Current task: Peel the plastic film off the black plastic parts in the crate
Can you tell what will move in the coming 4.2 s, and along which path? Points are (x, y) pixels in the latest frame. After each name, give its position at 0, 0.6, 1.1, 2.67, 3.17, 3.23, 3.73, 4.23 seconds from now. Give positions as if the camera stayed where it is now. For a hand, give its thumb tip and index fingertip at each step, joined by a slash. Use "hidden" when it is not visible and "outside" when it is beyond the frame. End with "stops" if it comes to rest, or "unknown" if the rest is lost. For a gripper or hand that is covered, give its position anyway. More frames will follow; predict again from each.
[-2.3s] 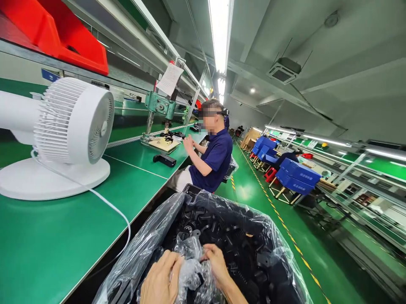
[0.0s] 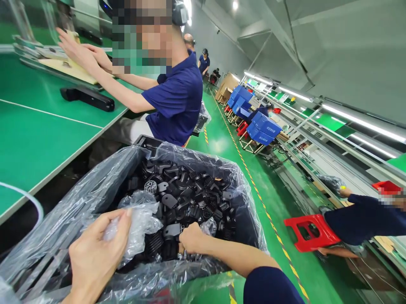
large bundle of clear plastic film: (136, 226) (136, 225) (123, 233) (136, 224) (139, 225) (138, 226) (138, 231) (129, 232)
small wad of clear plastic film: (209, 227) (195, 232) (187, 238) (222, 226) (217, 231) (219, 233) (202, 238) (180, 244)
black plastic part in film: hidden (176, 205) (161, 210) hidden hidden hidden hidden hidden
left hand: (130, 217)/(126, 216) (133, 220)/(132, 228) (149, 220)/(150, 220) (130, 215)/(128, 216) (129, 220)/(125, 221) (128, 219)/(126, 213) (143, 217)/(134, 228) (150, 224)/(151, 221)
right hand: (168, 245)/(177, 246) (188, 198)/(188, 208) (173, 211)/(172, 215) (194, 239)/(195, 236) (185, 252)/(189, 249) (185, 248)/(189, 246) unknown

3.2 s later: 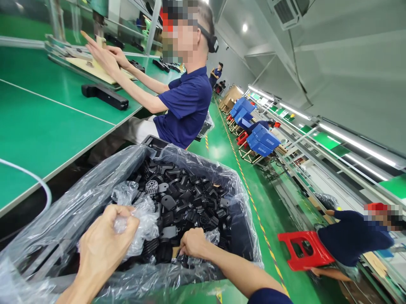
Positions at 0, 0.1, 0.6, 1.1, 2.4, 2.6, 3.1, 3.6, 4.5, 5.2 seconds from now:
large bundle of clear plastic film: (140, 223) (139, 224) (138, 229) (129, 229) (144, 222) (140, 220) (141, 226) (125, 222) (143, 227) (144, 233)
small wad of clear plastic film: (213, 237) (214, 240) (198, 243) (176, 247) (215, 224) (211, 223) (196, 233) (181, 248) (211, 224) (195, 237)
black plastic part in film: hidden hidden hidden hidden hidden hidden (187, 204) (166, 219) hidden hidden
left hand: (131, 216)/(127, 217) (130, 216)/(128, 210) (145, 215)/(134, 226) (151, 222)/(151, 221) (142, 217)/(138, 221) (140, 216)/(137, 220) (135, 220)/(133, 225) (155, 229)/(157, 229) (146, 217)/(145, 219) (141, 222)/(141, 225)

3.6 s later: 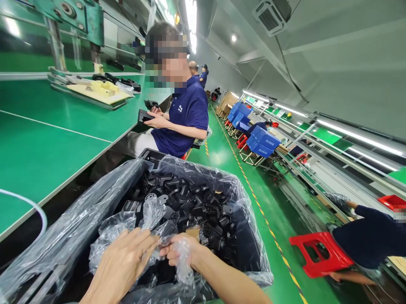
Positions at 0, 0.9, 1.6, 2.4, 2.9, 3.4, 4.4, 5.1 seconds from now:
large bundle of clear plastic film: (124, 238) (142, 242) (143, 249) (139, 234) (140, 240) (142, 239) (141, 247) (134, 247)
small wad of clear plastic film: (183, 262) (215, 233) (197, 248) hidden hidden (206, 222) (196, 246) (201, 235)
left hand: (154, 243)/(157, 243) (145, 232)/(145, 233) (140, 237)/(140, 240) (139, 231)/(138, 230) (141, 234)/(143, 232) (145, 232)/(147, 230) (143, 238)/(145, 237) (155, 240)/(156, 233)
right hand: (169, 239)/(164, 250) (188, 233)/(191, 229) (187, 215)/(189, 221) unknown

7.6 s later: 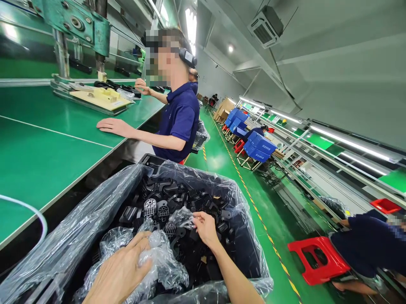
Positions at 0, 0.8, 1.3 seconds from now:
scrap of clear plastic film: (183, 219) (196, 234) (201, 218)
right hand: (192, 217)/(192, 217) (188, 208)/(189, 208) (176, 215)/(181, 213)

